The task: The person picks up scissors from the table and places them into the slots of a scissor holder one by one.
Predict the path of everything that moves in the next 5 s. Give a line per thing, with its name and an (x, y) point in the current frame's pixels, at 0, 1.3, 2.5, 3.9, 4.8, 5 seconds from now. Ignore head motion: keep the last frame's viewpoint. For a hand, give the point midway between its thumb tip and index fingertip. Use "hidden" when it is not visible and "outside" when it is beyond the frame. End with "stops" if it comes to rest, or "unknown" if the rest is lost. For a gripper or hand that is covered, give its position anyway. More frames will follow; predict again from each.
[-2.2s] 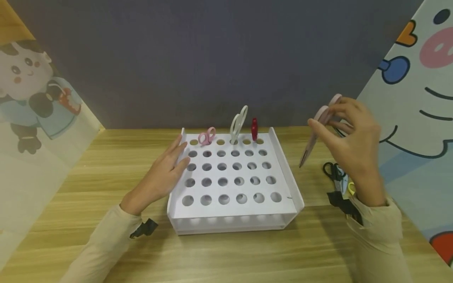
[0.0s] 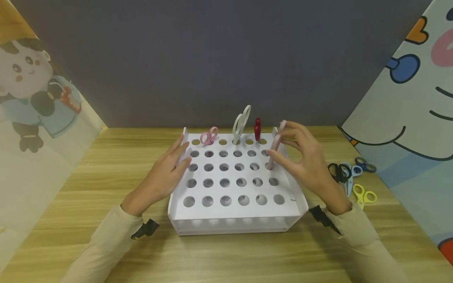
yellow scissors: (363, 197) hidden (358, 204) (352, 208) (353, 192) (353, 188)
right hand: (278, 145) (315, 133) (359, 180) (361, 191) (370, 177) (376, 175)

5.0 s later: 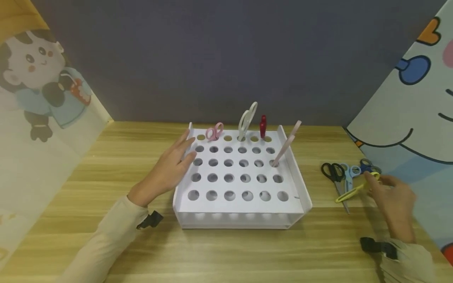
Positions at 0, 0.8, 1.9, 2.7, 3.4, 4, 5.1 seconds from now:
yellow scissors: (357, 189) (354, 176) (348, 155) (308, 154) (256, 144) (251, 146) (246, 158)
right hand: (380, 176) (370, 160) (363, 138) (314, 146) (256, 145) (251, 149) (246, 163)

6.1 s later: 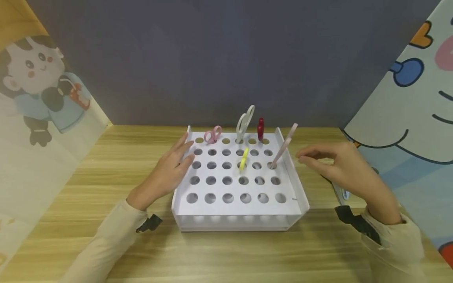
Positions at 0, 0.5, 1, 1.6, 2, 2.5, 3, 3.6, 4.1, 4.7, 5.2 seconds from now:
black scissors: (331, 179) (331, 179) (331, 179) (331, 180) (329, 180) (325, 179) (324, 178) (322, 174) (321, 171) (320, 164) (321, 160)
right hand: (302, 160) (314, 149) (324, 158) (327, 168) (324, 169) (316, 170) (315, 164) (313, 158) (315, 155) (316, 149) (319, 146)

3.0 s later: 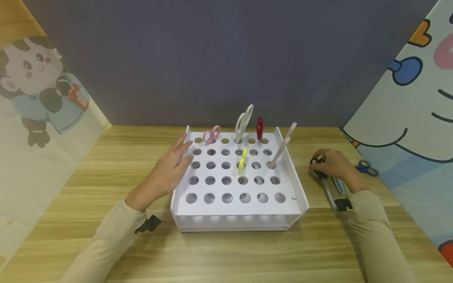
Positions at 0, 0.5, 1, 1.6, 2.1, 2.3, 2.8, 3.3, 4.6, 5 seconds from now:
black scissors: (323, 178) (321, 173) (319, 170) (319, 163) (319, 159) (321, 155) (331, 150) (338, 142) (214, 142) (210, 148)
right hand: (314, 163) (312, 158) (314, 154) (315, 148) (318, 146) (322, 141) (339, 134) (350, 125) (211, 131) (205, 141)

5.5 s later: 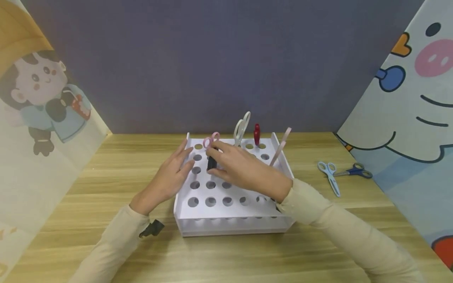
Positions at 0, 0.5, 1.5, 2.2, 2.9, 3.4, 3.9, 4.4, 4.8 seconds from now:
right hand: (209, 164) (222, 162) (296, 138) (319, 136) (326, 152) (327, 166) (326, 165) (327, 160) (327, 159)

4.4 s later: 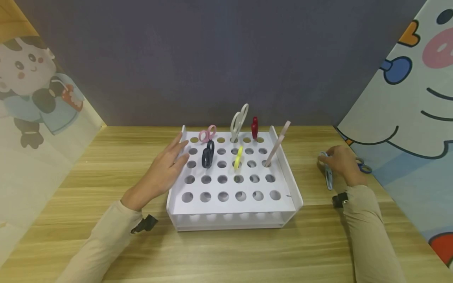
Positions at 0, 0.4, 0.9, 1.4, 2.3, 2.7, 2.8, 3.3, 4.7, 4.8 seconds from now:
light blue scissors: (327, 168) (327, 167) (326, 164) (317, 154) (320, 147) (314, 153) (308, 158) (283, 180) (278, 189) (278, 189)
right hand: (328, 156) (327, 154) (326, 149) (322, 142) (328, 140) (324, 148) (317, 153) (288, 179) (314, 157) (321, 150)

